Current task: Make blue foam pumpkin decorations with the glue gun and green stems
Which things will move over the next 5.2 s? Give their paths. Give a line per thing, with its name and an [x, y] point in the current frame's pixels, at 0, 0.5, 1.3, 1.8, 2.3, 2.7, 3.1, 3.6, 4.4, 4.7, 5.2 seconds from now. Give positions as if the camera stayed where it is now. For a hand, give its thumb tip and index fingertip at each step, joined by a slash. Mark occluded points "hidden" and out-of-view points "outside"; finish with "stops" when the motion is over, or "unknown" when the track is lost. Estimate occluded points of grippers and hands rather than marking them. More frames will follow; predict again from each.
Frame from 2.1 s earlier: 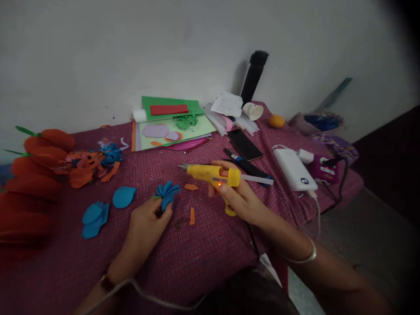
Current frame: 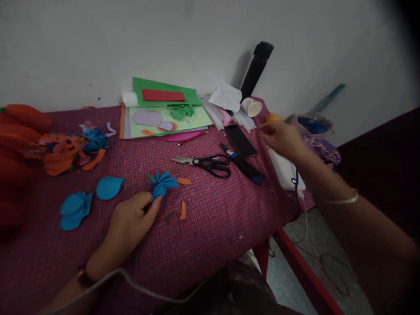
blue foam pumpkin with green leaf: [163, 184] [162, 183] [164, 187] [162, 191] [162, 195] [156, 189] [156, 190] [162, 192] [160, 191] [162, 191] [152, 188]
orange foam strip: [183, 210] [183, 197] [184, 172] [186, 173] [185, 183] [180, 193] [178, 194] [172, 198] [172, 206] [173, 211] [183, 190]
left hand: [159, 198]/[146, 213] [158, 197]/[146, 212] [156, 195]/[156, 196] [157, 201]/[158, 187] [157, 192]/[157, 189] [156, 191]/[133, 170] [169, 195]/[150, 170] [170, 197]/[157, 169] [154, 195]/[152, 182] [152, 196]/[148, 200] [140, 195]/[139, 199]
right hand: [260, 139]/[259, 135] [184, 215]/[182, 216] [178, 177]/[184, 175] [177, 177]/[186, 174] [177, 189]/[183, 184] [172, 198]/[178, 194] [170, 201]/[177, 198] [171, 201]/[174, 201] [174, 201]/[172, 206] [172, 207]/[173, 208] [186, 187]/[181, 193]

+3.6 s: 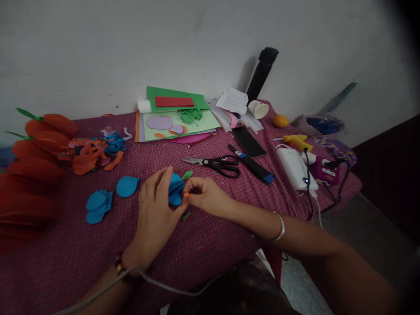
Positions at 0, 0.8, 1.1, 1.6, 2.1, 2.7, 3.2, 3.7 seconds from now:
blue foam pumpkin with green leaf: [176, 189] [173, 188] [176, 188] [167, 186] [162, 181] [163, 183] [181, 193] [179, 194]
orange foam strip: [186, 195] [186, 203] [186, 207] [196, 187] hidden hidden [203, 188] hidden
small green foam stem: [186, 216] [186, 216] [186, 216] [186, 216] [186, 216] [181, 213] [191, 174] [192, 178]
left hand: [182, 195]/[172, 167] [169, 193]/[166, 180] [167, 193]/[163, 197] [156, 192]/[155, 196] [155, 189]/[149, 191] [160, 191]/[151, 193] [174, 201]/[168, 204] [172, 202]/[168, 203]
right hand: [184, 199]/[187, 198] [186, 199]/[185, 204] [185, 204]/[186, 206] [198, 185]/[194, 191] [192, 202]/[190, 206] [188, 208]/[188, 212] [191, 179]/[195, 179] [190, 183]/[195, 181]

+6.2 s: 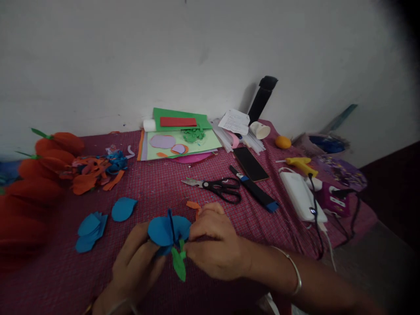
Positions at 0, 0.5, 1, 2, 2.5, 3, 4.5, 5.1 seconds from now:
blue foam pumpkin with green leaf: [170, 233] [170, 233] [172, 232] [178, 229] [170, 230] [177, 230] stops
small green foam stem: [182, 249] [179, 251] [178, 251] [176, 221] [171, 242] [172, 231] [181, 237] [164, 217]
right hand: [187, 248]/[188, 255] [188, 249]/[184, 255] [188, 246]/[184, 254] [190, 225]/[186, 220] [180, 248]/[176, 226] [184, 240]/[179, 232] [184, 235]/[183, 236] [196, 217]/[190, 214]

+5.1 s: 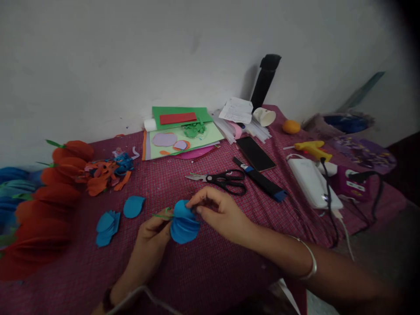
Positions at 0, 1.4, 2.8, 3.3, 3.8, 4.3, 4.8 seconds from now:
blue foam pumpkin with green leaf: [184, 222] [175, 220] [184, 223] [178, 219] [181, 226] [183, 211] [182, 214]
small green foam stem: [169, 213] [173, 213] [190, 213] [174, 214] [171, 216] [183, 198] [182, 207]
left hand: [179, 223]/[182, 216] [170, 223]/[173, 229] [175, 223]/[176, 213] [167, 220]/[170, 215] [168, 223]/[170, 222] [148, 214]/[148, 216] [172, 222]/[165, 226]
right hand: [198, 210]/[192, 208] [192, 214]/[195, 218] [194, 218]/[195, 222] [188, 222]/[183, 217] [190, 220]/[191, 223] [194, 209]/[197, 208] [190, 217]/[193, 215]

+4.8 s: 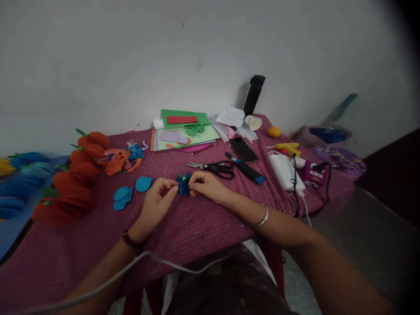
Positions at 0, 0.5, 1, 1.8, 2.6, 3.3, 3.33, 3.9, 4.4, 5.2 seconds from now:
left hand: [176, 188]/[170, 191] [176, 187]/[168, 193] [173, 192]/[176, 190] [176, 195]/[179, 193] [178, 191]/[178, 201] [177, 189]/[176, 200] [177, 189]/[175, 200] [178, 188]/[175, 200] [180, 189]/[174, 201] [180, 191]/[179, 202]
right hand: [189, 187]/[191, 186] [190, 188]/[191, 189] [191, 188]/[189, 190] [190, 189]/[189, 191] [191, 188]/[188, 183] [187, 186]/[185, 182] [187, 186]/[186, 183] [186, 190]/[187, 189] [191, 181]/[192, 184] [185, 197]/[183, 186]

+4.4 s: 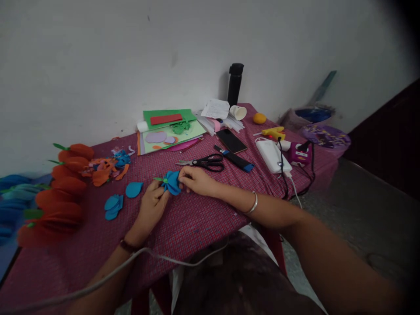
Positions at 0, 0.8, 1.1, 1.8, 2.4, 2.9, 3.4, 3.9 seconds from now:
blue foam pumpkin with green leaf: [171, 183] [170, 187] [173, 187] [175, 187] [174, 187] [174, 190] stops
small green foam stem: [165, 181] hidden hidden hidden [176, 177] [175, 181] hidden hidden
left hand: [170, 190]/[166, 202] [170, 192]/[171, 202] [173, 194]/[171, 205] [173, 196]/[173, 197] [150, 187]/[152, 192] [166, 198]/[164, 201] [171, 197]/[172, 202] [166, 195]/[162, 199]
right hand: [180, 180]/[181, 182] [175, 196]/[172, 186] [178, 193]/[178, 191] [179, 192]/[182, 191] [180, 188]/[183, 189] [179, 190]/[183, 193] stops

